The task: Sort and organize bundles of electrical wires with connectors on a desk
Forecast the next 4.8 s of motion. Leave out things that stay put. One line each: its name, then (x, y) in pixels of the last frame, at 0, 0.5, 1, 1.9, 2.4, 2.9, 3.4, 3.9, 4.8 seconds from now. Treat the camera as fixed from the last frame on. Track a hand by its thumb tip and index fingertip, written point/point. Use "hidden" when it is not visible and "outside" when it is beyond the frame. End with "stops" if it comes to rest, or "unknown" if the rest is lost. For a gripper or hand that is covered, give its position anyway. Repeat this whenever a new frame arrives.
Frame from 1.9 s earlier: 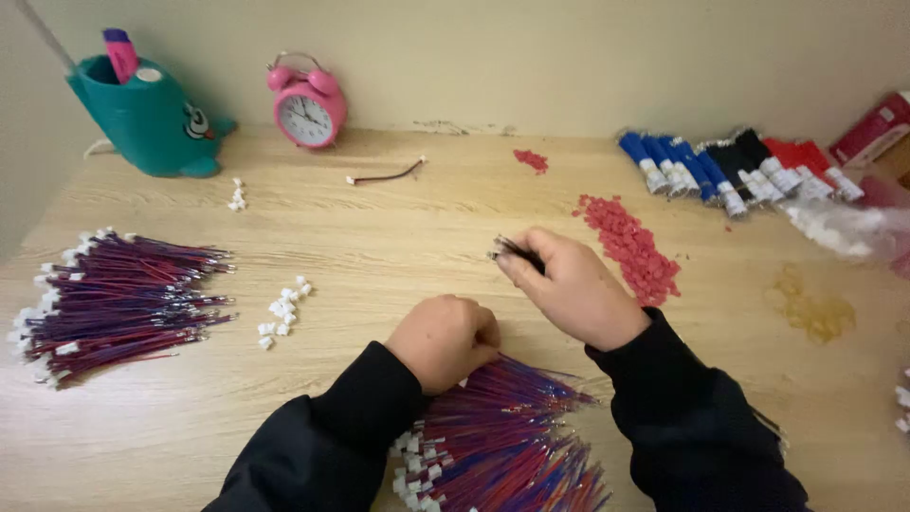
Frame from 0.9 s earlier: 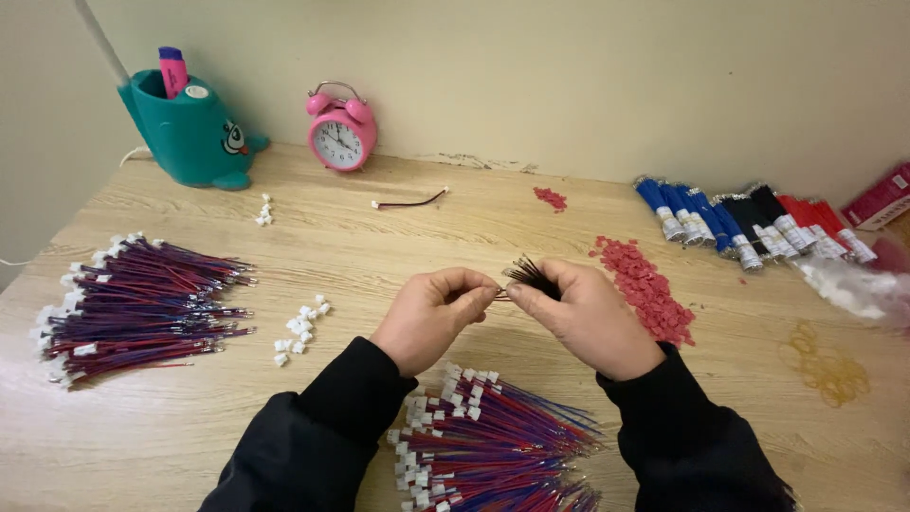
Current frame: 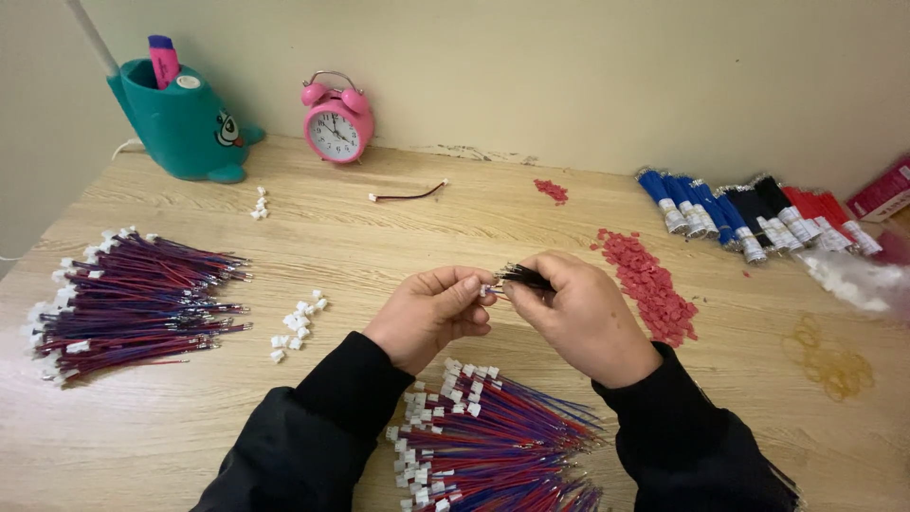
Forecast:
bunch of black wires: (529, 277) (520, 282) (512, 286) (506, 291) (543, 255) (564, 238) (541, 272) (531, 282) (529, 272)
red-blue cable with white connector: hidden hidden hidden hidden hidden hidden (520, 343) (498, 291) (506, 295)
left hand: (477, 281)/(493, 280) (475, 279)/(493, 280) (474, 279)/(488, 279) (471, 278)/(478, 277) (466, 275)/(468, 270) (513, 381)/(504, 363) (503, 337)/(506, 333) (488, 286)/(490, 283) (494, 282)/(496, 276)
right hand: (509, 291)/(510, 280) (510, 290)/(508, 279) (500, 294)/(499, 283) (490, 296)/(492, 285) (527, 258)/(522, 262) (553, 240)/(546, 245) (512, 279)/(512, 278) (504, 297)/(504, 294) (508, 274)/(506, 287)

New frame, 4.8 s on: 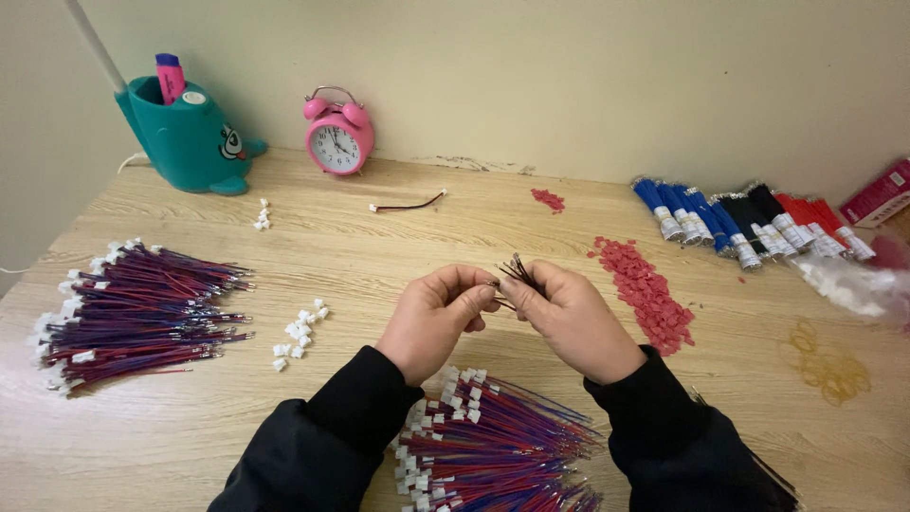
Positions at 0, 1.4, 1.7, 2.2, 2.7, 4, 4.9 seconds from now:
bunch of black wires: (526, 277) (524, 289) (523, 288) (515, 290) (512, 292) (516, 279) (504, 291)
red-blue cable with white connector: (503, 300) (489, 296) (489, 295) (486, 295) (486, 295) (492, 305) hidden
red-blue cable with white connector: hidden hidden hidden hidden hidden (535, 380) (514, 335)
left hand: (492, 288)/(494, 282) (473, 280)/(484, 289) (472, 281)/(481, 289) (473, 281)/(479, 287) (479, 284)/(483, 290) (495, 373)/(500, 360) (476, 302)/(476, 296)
right hand: (505, 279)/(503, 293) (504, 299)/(506, 298) (504, 301)/(504, 299) (499, 299)/(500, 297) (492, 298)/(497, 298) (509, 280)/(502, 291) (503, 297)/(496, 310)

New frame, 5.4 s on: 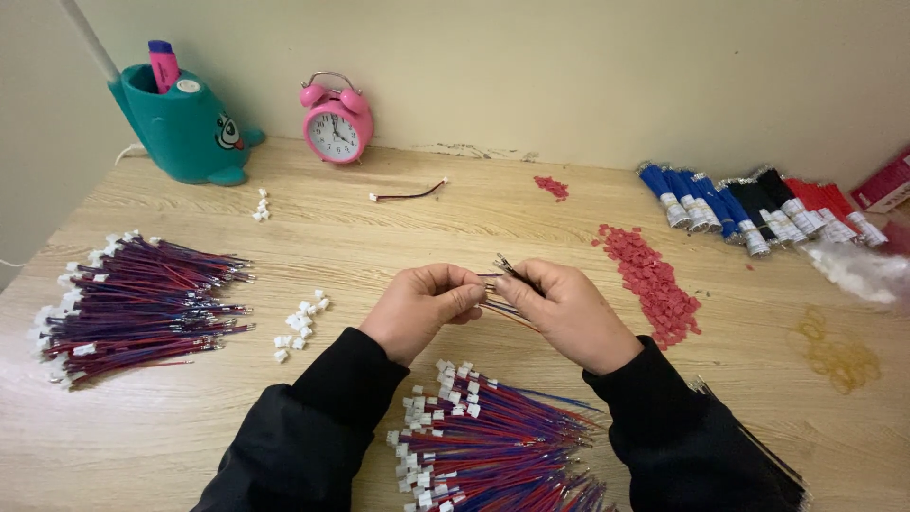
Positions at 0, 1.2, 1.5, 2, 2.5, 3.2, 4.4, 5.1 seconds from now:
bunch of black wires: (518, 276) (520, 279) (520, 277) (519, 281) (512, 284) (562, 266) (529, 297) (523, 304)
red-blue cable with white connector: (506, 309) (488, 297) (489, 296) (489, 296) (487, 294) (498, 288) (482, 299) (483, 295)
left hand: (481, 290)/(482, 286) (474, 284)/(476, 273) (473, 284)/(476, 271) (474, 284)/(475, 272) (480, 288)/(480, 273) (449, 281)/(454, 261) (475, 316)/(473, 290) (491, 396)/(488, 380)
right hand: (503, 280)/(498, 289) (500, 298)/(500, 293) (499, 296)/(500, 293) (499, 300)/(503, 294) (498, 298)/(497, 295) (544, 272)/(540, 266) (501, 302)/(499, 301) (499, 306)/(492, 302)

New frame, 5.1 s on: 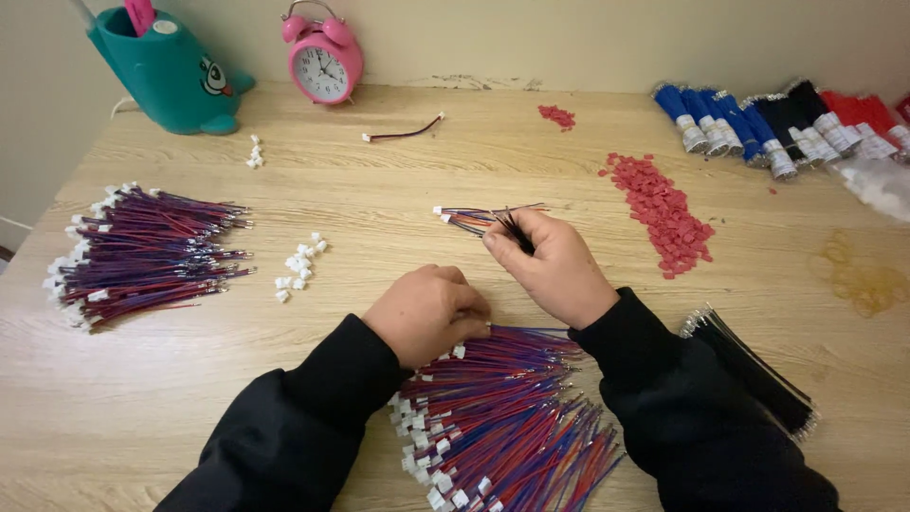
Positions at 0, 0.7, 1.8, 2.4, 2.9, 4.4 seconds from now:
bunch of black wires: (518, 235) (518, 232) (505, 238) (501, 243) (506, 242) (510, 242)
red-blue cable with white connector: (529, 330) (529, 316) (475, 251) (477, 247) (473, 248) (479, 254)
left hand: (489, 330)/(486, 315) (494, 330)/(501, 306) (458, 242)/(471, 239) (457, 240)/(468, 236) (458, 242)/(469, 234) (465, 252)/(474, 241)
right hand: (492, 238)/(485, 235) (494, 240)/(491, 238) (484, 251)/(489, 249) (482, 254)/(488, 247) (487, 243)/(486, 240) (487, 259)/(495, 257)

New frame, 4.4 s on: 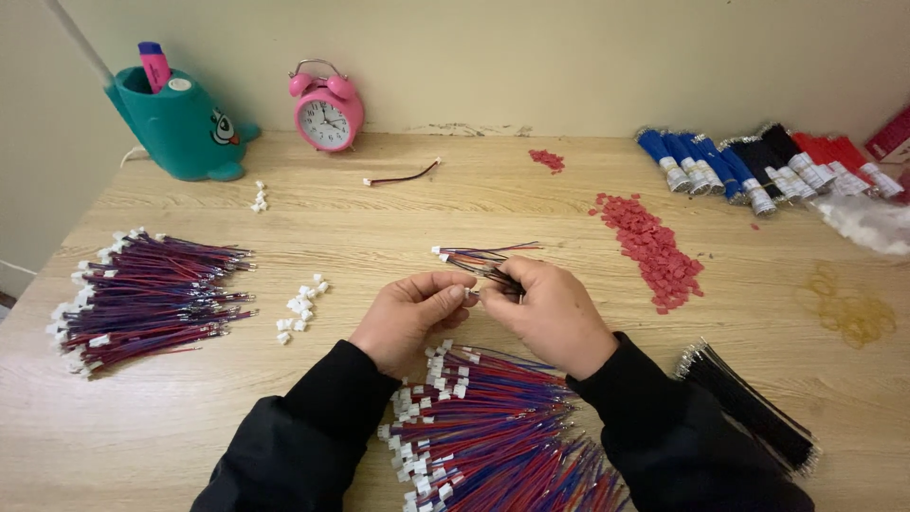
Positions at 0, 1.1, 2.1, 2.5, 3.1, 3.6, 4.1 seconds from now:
bunch of black wires: (506, 282) (487, 281) (493, 288) (501, 289) (504, 286) (504, 289) (500, 294)
red-blue cable with white connector: (476, 293) (466, 271) hidden hidden hidden hidden hidden
red-blue cable with white connector: hidden (490, 359) (481, 311) (474, 302) stops
left hand: (463, 291)/(471, 280) (457, 349)/(460, 337) (464, 298)/(467, 291) (464, 298)/(466, 289) (457, 298)/(468, 283) (458, 299)/(467, 284) (466, 305)/(473, 291)
right hand: (484, 298)/(493, 296) (481, 290)/(483, 298) (480, 302)/(476, 302) (478, 305)/(473, 292) (485, 295)/(484, 300) stops

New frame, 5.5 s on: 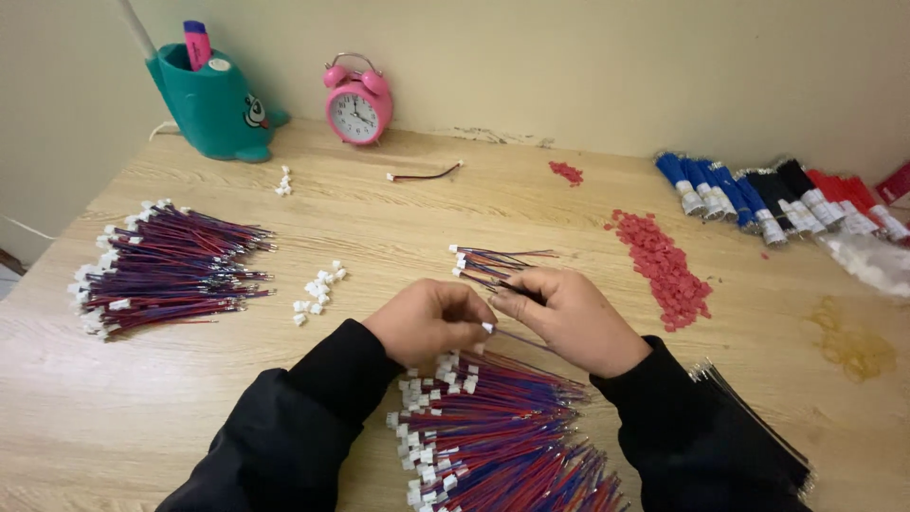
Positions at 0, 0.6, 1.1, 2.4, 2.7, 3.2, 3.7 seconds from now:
red-blue cable with white connector: (523, 338) (494, 296) stops
left hand: (488, 341)/(496, 327) (477, 299)/(483, 285) stops

